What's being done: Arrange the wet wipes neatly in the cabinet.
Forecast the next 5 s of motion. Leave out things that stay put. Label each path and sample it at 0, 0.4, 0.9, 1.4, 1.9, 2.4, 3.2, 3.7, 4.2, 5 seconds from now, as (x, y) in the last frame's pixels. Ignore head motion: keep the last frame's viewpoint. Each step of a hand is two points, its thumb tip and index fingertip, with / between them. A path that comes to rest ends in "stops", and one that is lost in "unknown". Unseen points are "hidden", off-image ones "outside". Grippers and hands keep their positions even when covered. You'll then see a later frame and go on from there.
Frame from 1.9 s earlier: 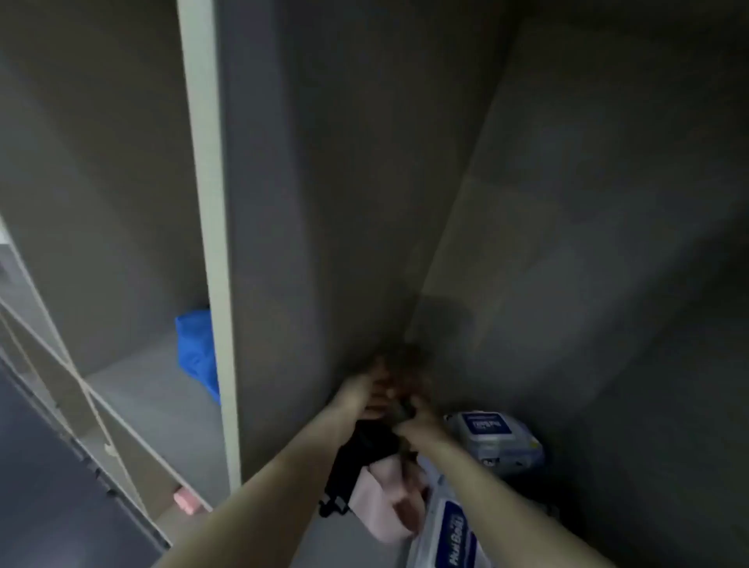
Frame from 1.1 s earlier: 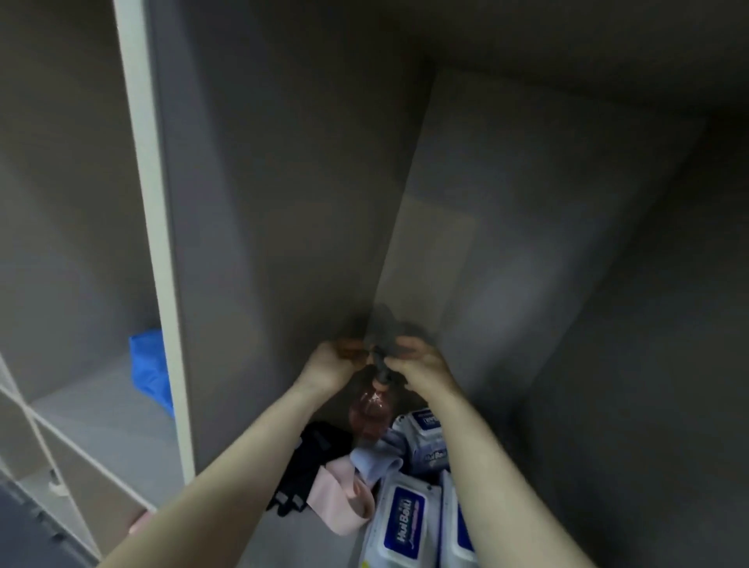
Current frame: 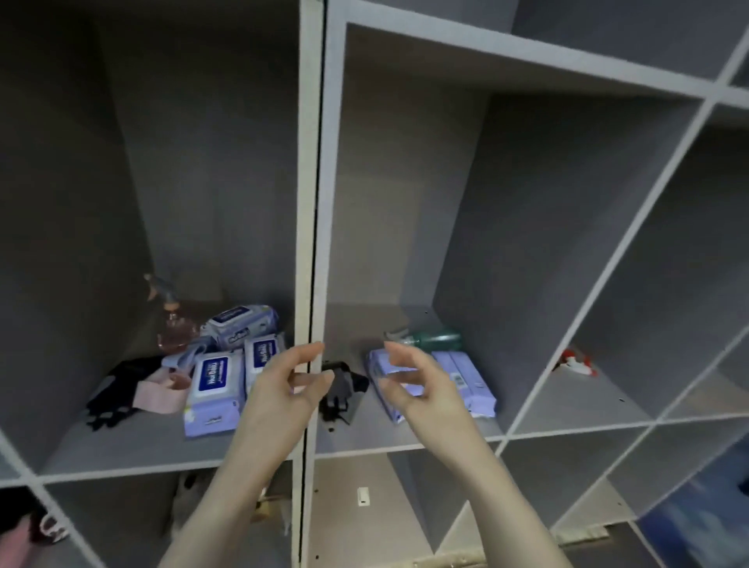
pink spray bottle with white and red nozzle: (573, 361) (573, 361) (573, 361) (573, 361) (573, 361) (573, 361) (573, 361) (573, 361) (574, 337) (586, 341)
left hand: (326, 369)/(325, 340) (418, 354)/(403, 328) (404, 331)/(387, 316) (387, 338)/(377, 324) (395, 321)/(382, 308) (421, 304)/(407, 287) (588, 344)/(587, 337) (624, 337)/(608, 321) (581, 361)/(568, 349) (582, 337)/(569, 328)
right hand: (382, 379)/(381, 344) (446, 368)/(439, 343) (423, 342)/(417, 329) (413, 345)/(395, 329) (433, 308)/(433, 290) (432, 292)/(431, 268) (611, 345)/(598, 327) (654, 359)/(647, 343) (599, 374)/(584, 350) (600, 317)/(589, 317)

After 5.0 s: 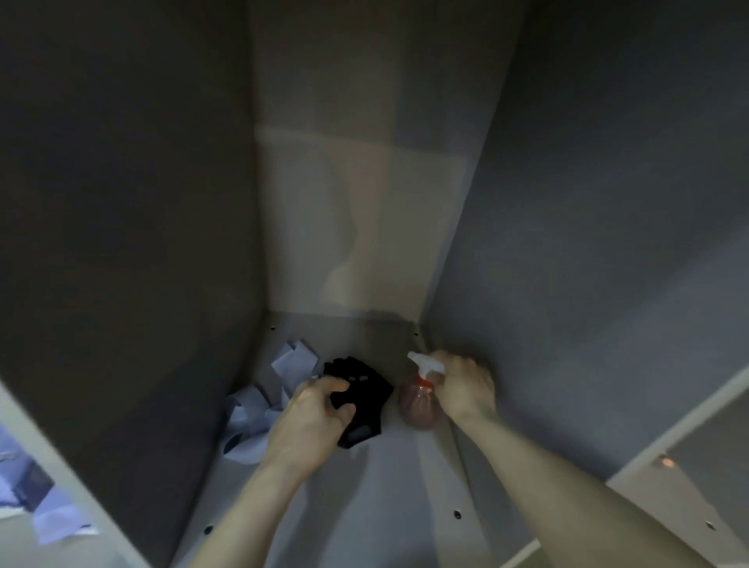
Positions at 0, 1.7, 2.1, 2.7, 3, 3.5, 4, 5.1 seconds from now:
pink spray bottle with white and red nozzle: (420, 398) (420, 430) stops
peach spray bottle with orange trigger: hidden (694, 396) (656, 395) (682, 414) (709, 404) (726, 438) outside outside
left hand: (349, 403)/(345, 380) (673, 427)/(654, 417) (639, 425)/(617, 408) (633, 427)/(606, 410) (638, 413)/(610, 395) (640, 396)/(613, 384) (637, 417)/(609, 399) outside
right hand: (431, 363)/(423, 359) (710, 468)/(684, 439) (675, 467)/(651, 439) (684, 467)/(663, 427) (713, 391)/(706, 390) (696, 384)/(685, 373) (716, 378)/(695, 358) outside

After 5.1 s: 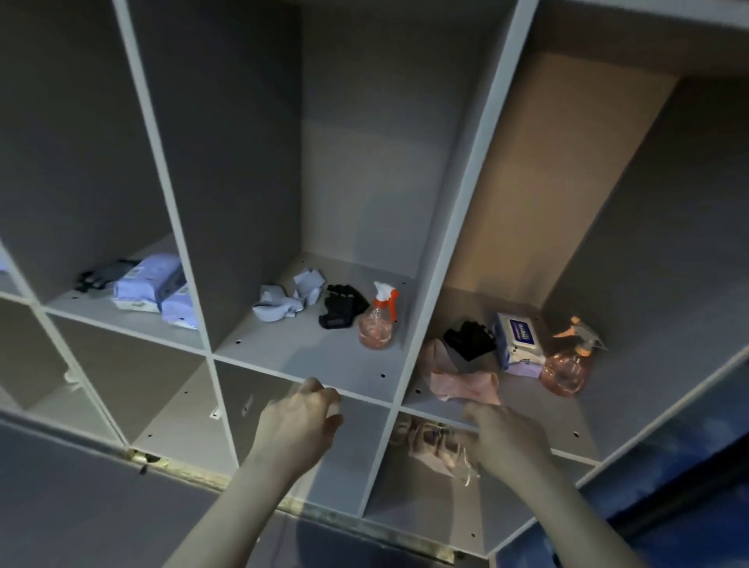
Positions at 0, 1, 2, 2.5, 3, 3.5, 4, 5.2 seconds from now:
purple wet wipes pack: (149, 280) (149, 280) (149, 280) (148, 272) (152, 277) (147, 280) (140, 289) (114, 292)
purple wet wipes pack: (180, 307) (180, 307) (180, 307) (180, 307) (180, 307) (180, 307) (180, 307) (191, 290)
left hand: (345, 408)/(343, 392) (115, 337)/(114, 325) (6, 283)/(18, 264) (48, 261)/(62, 245) (64, 253)/(84, 243) (114, 275)/(140, 262) (109, 289)/(132, 287) (105, 294)/(123, 261)
right hand: (455, 425)/(459, 411) (199, 324)/(205, 311) (97, 286)/(113, 264) (105, 289)/(130, 272) (119, 286)/(160, 262) (139, 284)/(166, 264) (129, 295)/(140, 276) (165, 302)/(216, 281)

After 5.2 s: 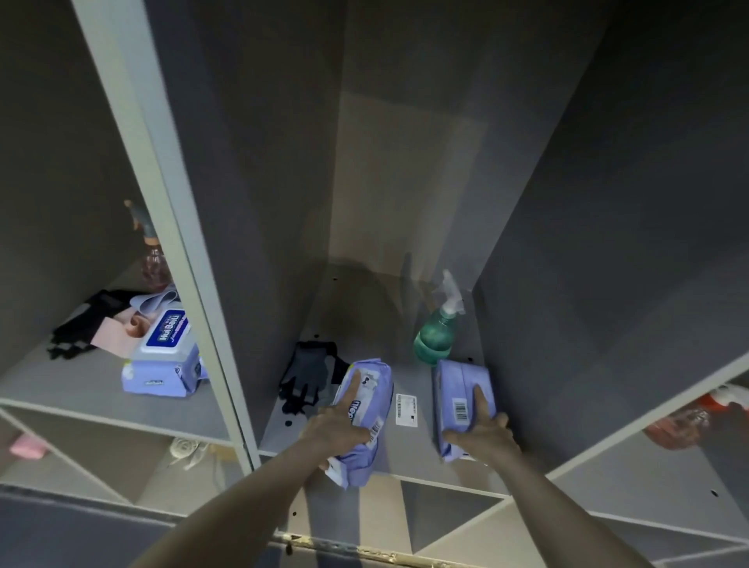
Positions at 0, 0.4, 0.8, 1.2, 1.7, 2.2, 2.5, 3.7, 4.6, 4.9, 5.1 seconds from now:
purple wet wipes pack: (360, 419) (356, 421) (371, 418) (403, 425) (440, 435) (443, 430) stops
purple wet wipes pack: (465, 406) (457, 417) (466, 430) (468, 429) (497, 418) (500, 429) stops
purple wet wipes pack: (164, 350) (164, 350) (164, 350) (164, 350) (164, 350) (164, 350) (164, 350) (158, 344) (156, 343) (95, 365) (70, 406)
left hand: (365, 432)/(356, 370) (378, 437)/(345, 374) (389, 426)/(366, 372) (412, 425)/(401, 378) (445, 435)/(436, 387) (377, 390)/(367, 341) (244, 419)/(241, 389) (116, 363)/(126, 350) (145, 332)/(148, 327) (81, 360)/(90, 328) (54, 399)/(79, 372)
right hand: (439, 430)/(481, 383) (446, 439)/(476, 401) (481, 456)/(490, 416) (464, 459)/(477, 409) (475, 455)/(493, 408) (391, 412)/(391, 362) (260, 482)/(248, 428) (168, 374)/(165, 336) (187, 382)/(203, 370) (189, 358)/(187, 356) (65, 458)/(113, 423)

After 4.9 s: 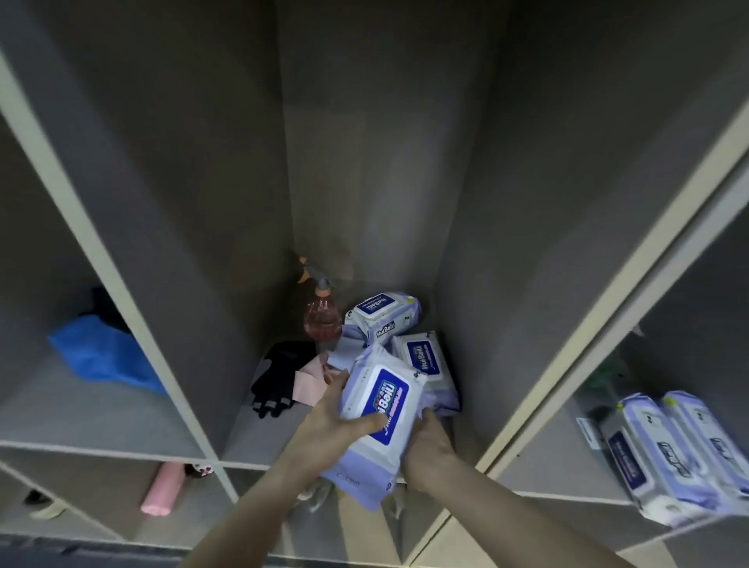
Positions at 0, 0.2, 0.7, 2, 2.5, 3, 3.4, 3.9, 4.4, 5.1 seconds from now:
purple wet wipes pack: (377, 424) (377, 467) (435, 546) (582, 435) (588, 430) (610, 437) (604, 436) stops
left hand: (384, 422)/(367, 389) (388, 463)/(378, 433) outside/(443, 512) (591, 465)/(587, 437) (596, 464)/(591, 426) (618, 442)/(595, 396) (585, 479)/(557, 428) (422, 476)/(401, 436) (351, 414)/(348, 376) (363, 394)/(356, 368)
right hand: (417, 406)/(395, 403) (370, 518)/(377, 478) (471, 532)/(462, 521) (623, 482)/(621, 426) (654, 470)/(626, 451) (663, 478)/(643, 421) (624, 514)/(601, 442) (471, 499)/(453, 434) (399, 415)/(414, 369) (395, 403)/(425, 356)

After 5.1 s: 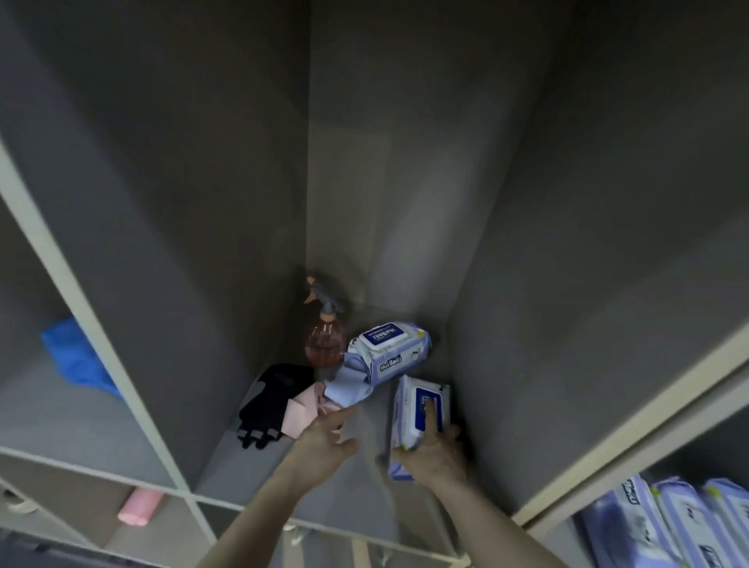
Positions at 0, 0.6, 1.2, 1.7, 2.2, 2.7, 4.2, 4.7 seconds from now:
purple wet wipes pack: (420, 424) (318, 469) (312, 437) (313, 435) (312, 438) (317, 443) outside outside
purple wet wipes pack: (389, 350) (389, 350) (386, 347) (397, 364) (373, 443) (386, 456) outside (628, 556)
left hand: (356, 441)/(353, 407) (329, 459)/(306, 406) (323, 427)/(310, 382) (322, 427)/(309, 383) (324, 428)/(311, 382) (334, 467)/(316, 387) outside/(560, 538) (591, 558)/(539, 494)
right hand: (392, 453)/(430, 400) (351, 492)/(345, 462) (391, 375)/(375, 331) (382, 365)/(375, 339) (368, 410)/(388, 430) (360, 461)/(412, 403) outside/(654, 533) (602, 515)/(601, 482)

